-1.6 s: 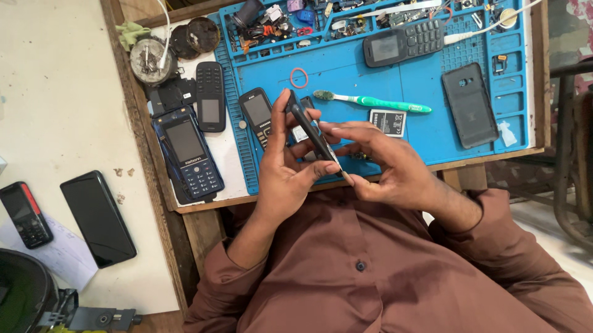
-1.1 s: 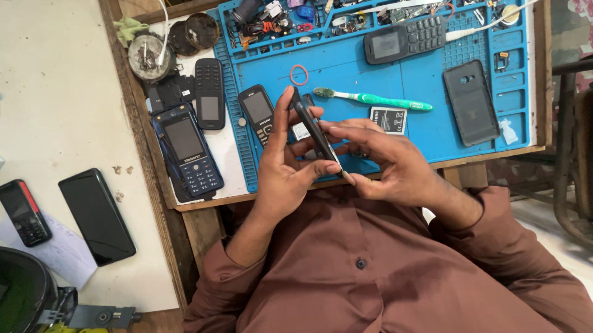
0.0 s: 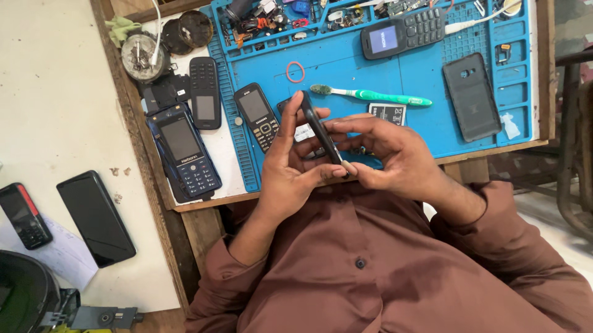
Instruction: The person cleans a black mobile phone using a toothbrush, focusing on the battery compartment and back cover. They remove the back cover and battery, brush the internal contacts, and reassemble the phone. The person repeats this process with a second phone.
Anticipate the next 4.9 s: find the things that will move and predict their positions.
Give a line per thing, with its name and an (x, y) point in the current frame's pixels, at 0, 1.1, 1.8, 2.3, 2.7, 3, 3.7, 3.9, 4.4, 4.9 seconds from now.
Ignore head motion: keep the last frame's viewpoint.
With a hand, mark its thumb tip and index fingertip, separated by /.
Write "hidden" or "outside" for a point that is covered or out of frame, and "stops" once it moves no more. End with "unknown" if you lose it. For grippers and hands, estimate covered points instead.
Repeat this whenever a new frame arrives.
black keypad phone without back cover: (322, 130) (302, 127) (294, 134) (303, 134) (304, 135) (306, 137) (295, 131) (298, 132) (335, 156) (352, 137)
green and white toothbrush: (372, 95) (362, 103) (376, 90) stops
left hand: (340, 169)/(298, 93) (296, 147)/(290, 87) (294, 157)/(279, 87) (317, 161)/(284, 91) (320, 163)/(286, 97) (322, 162)/(287, 100) (276, 135)/(277, 85) (273, 138)/(283, 88) (294, 157)/(313, 128) (300, 145)/(320, 145)
right hand: (349, 169)/(336, 127) (367, 118)/(370, 97) (348, 165)/(350, 140) (333, 191)/(338, 157) (330, 179)/(337, 166) (332, 172)/(337, 165) (337, 168)/(346, 144) (338, 168)/(348, 145) (374, 170)/(376, 153) (395, 141)/(400, 123)

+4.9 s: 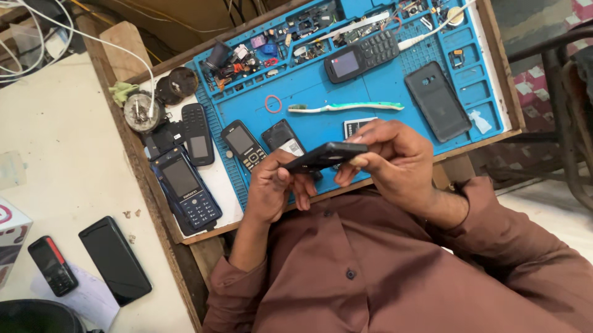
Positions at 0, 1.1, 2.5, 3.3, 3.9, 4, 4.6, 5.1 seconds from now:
black keypad phone without back cover: (324, 157) (315, 157) (309, 163) (331, 192) (331, 192) (327, 188) (322, 181) (322, 181)
left hand: (280, 170)/(301, 167) (275, 197)/(298, 169) (310, 193)/(285, 150) (336, 198)/(312, 157) (339, 203)/(297, 154) (339, 203)/(300, 151) (337, 196)/(303, 144) (344, 196)/(301, 144)
right hand: (360, 156)/(361, 140) (348, 142)/(336, 109) (343, 157)/(326, 142) (333, 169)/(316, 148) (345, 172)/(331, 159) (349, 184)/(329, 159) (359, 189)/(338, 153) (362, 189)/(339, 150)

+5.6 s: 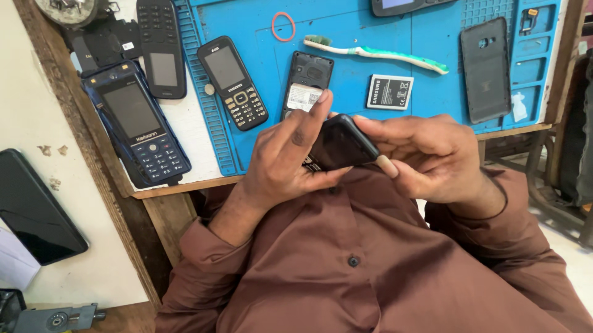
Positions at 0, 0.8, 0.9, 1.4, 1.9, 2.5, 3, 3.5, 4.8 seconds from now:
black keypad phone without back cover: (337, 145) (341, 147) (341, 147) (340, 148) (340, 147) (349, 171) (310, 143) (303, 132) (299, 131)
left hand: (355, 168)/(324, 92) (353, 171)/(326, 103) (352, 171)/(326, 103) (353, 165)/(329, 100) (358, 173)/(324, 88) (357, 198)/(351, 134) (333, 176)/(299, 88) (325, 168)/(282, 77) (269, 128)/(307, 88)
right hand: (387, 160)/(368, 117) (385, 158)/(368, 123) (385, 159)/(367, 123) (385, 156)/(366, 122) (389, 150)/(366, 108) (397, 154)/(373, 118) (392, 133)/(390, 134) (409, 122)/(407, 113) (426, 125)/(411, 134)

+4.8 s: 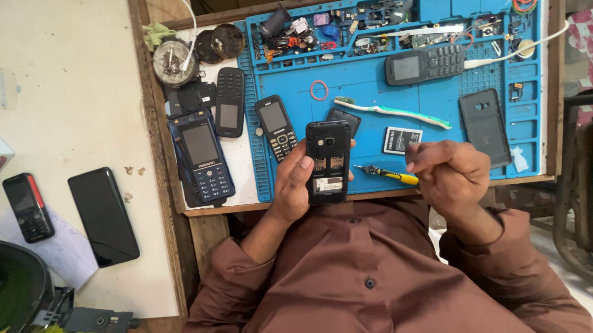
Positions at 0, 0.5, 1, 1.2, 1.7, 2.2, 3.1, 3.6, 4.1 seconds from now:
black keypad phone without back cover: (328, 162) (329, 161) (322, 156) (323, 155) (325, 156) (339, 159) (345, 159) (335, 153) (320, 160)
left hand: (306, 157)/(335, 132) (307, 155)/(335, 132) (301, 151)/(330, 128) (301, 151)/(329, 128) (304, 152)/(332, 127) (324, 164)/(332, 129) (335, 183)/(328, 130) (318, 168)/(312, 112) (293, 158)/(305, 108)
right hand: (430, 163)/(417, 168) (448, 135)/(408, 166) (451, 140)/(412, 137) (434, 142)/(415, 120) (430, 153)/(404, 161) (380, 175)/(379, 140) (346, 202)/(357, 140) (359, 187)/(370, 134) (399, 137)/(407, 121)

